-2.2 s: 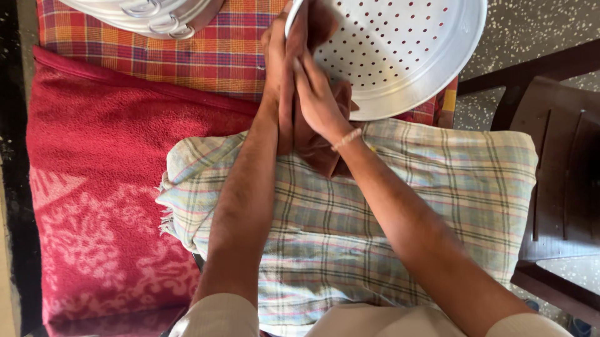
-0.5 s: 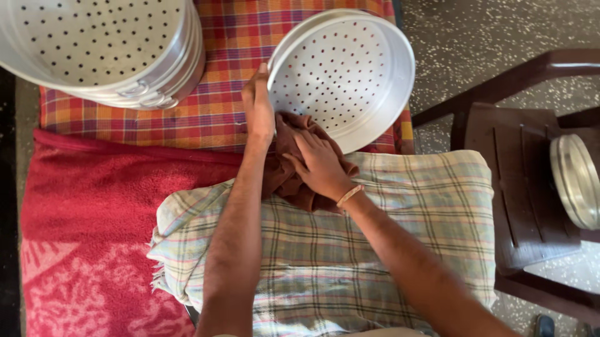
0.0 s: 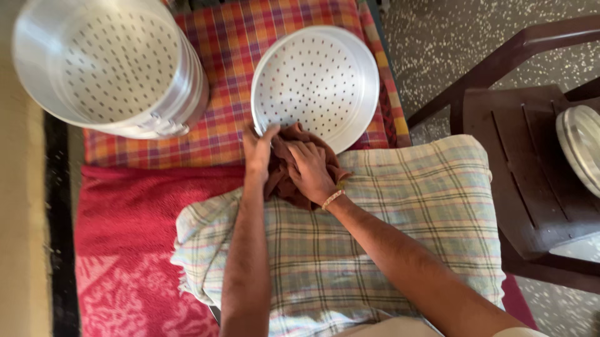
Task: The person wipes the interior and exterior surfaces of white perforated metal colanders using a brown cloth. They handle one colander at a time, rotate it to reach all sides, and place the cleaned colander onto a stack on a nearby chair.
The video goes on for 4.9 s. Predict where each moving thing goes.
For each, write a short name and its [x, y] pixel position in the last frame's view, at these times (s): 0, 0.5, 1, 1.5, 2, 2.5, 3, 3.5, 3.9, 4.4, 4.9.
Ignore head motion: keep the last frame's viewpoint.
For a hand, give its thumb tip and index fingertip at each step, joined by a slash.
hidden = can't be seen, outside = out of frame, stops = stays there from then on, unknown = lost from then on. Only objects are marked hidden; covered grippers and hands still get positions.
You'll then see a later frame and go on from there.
perforated metal colander: [315, 88] [320, 102] [339, 99] [320, 101] [310, 81] [301, 105] [297, 106] [302, 103] [302, 101] [303, 106] [315, 102]
brown cloth: [298, 170] [312, 187] [326, 180] [302, 186] [285, 159] [285, 184] [302, 185] [292, 188] [311, 174] [299, 186] [287, 183]
left hand: [276, 128]/[259, 121] [267, 126]/[272, 124] [252, 143]/[303, 155] [273, 118]/[268, 111] [263, 109]/[262, 106] [266, 128]/[265, 125] [254, 127]/[243, 114] [255, 123]/[247, 114] [255, 124]/[246, 111] [255, 123]/[247, 113] [272, 123]/[254, 98]
right hand: [291, 165]/[286, 143] [301, 176]/[297, 158] [313, 200]/[302, 172] [287, 153]/[276, 133] [276, 137]/[266, 114] [274, 160]/[260, 135] [304, 163]/[299, 157] [269, 176]/[252, 141] [326, 144]/[322, 136] [293, 170]/[273, 147] [274, 152]/[265, 110]

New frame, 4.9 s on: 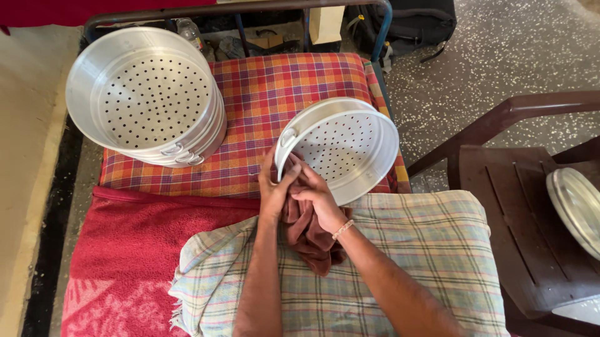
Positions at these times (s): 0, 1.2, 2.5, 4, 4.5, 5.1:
perforated metal colander: [337, 150] [328, 144] [326, 139] [328, 145] [332, 142] [338, 140]
left hand: [296, 167]/[280, 142] [287, 158]/[278, 144] [291, 155]/[275, 138] [285, 153]/[277, 143] [296, 155]/[273, 136] [306, 174]/[287, 158]
right hand: [297, 195]/[290, 154] [286, 202]/[279, 174] [308, 214]/[299, 185] [284, 203]/[277, 169] [318, 202]/[317, 179] [318, 199]/[315, 177]

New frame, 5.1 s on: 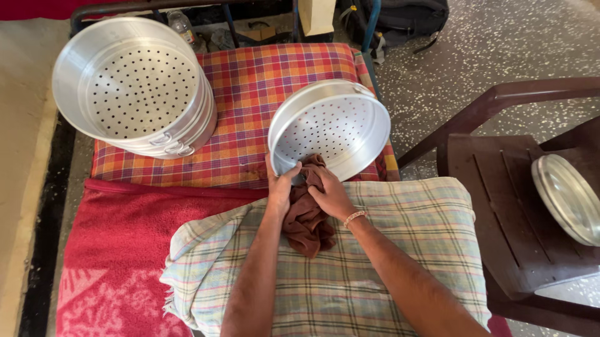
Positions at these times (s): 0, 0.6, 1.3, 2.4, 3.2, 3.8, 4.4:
perforated metal colander: [329, 130] [321, 138] [317, 135] [314, 133] [316, 124] [315, 124] [318, 131]
brown cloth: [307, 212] [294, 215] [292, 216] [291, 212] [320, 190] [296, 199] [308, 197]
left hand: [298, 165]/[280, 150] [276, 145]/[267, 138] [265, 138]/[263, 136] [274, 150]/[266, 142] [276, 140]/[265, 135] [273, 136]/[263, 132] [284, 165]/[267, 139]
right hand: [310, 188]/[307, 167] [289, 193]/[282, 165] [286, 195]/[280, 167] [282, 186]/[273, 160] [334, 171]/[323, 157] [304, 187]/[283, 166] [326, 179]/[310, 162]

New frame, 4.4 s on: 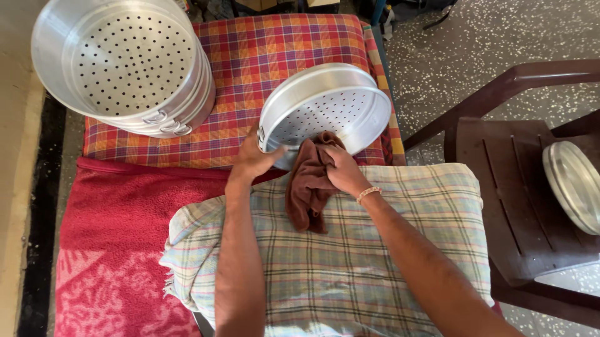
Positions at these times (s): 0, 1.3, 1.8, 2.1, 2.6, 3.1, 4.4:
perforated metal colander: [325, 112] [310, 106] [320, 100] [331, 109] [328, 111] [320, 97] [314, 98]
brown cloth: [311, 183] [298, 181] [293, 187] [295, 182] [360, 169] [398, 189] [344, 105]
left hand: [288, 148]/[270, 119] [285, 135]/[249, 94] [273, 119]/[257, 111] [277, 121]/[270, 118] [277, 123]/[273, 120] [260, 112]/[265, 113] [334, 132]/[301, 97]
right hand: [332, 164]/[316, 146] [315, 166]/[309, 141] [297, 175]/[280, 142] [305, 176]/[291, 163] [395, 146]/[378, 127] [456, 173]/[438, 156] [338, 70]/[339, 42]

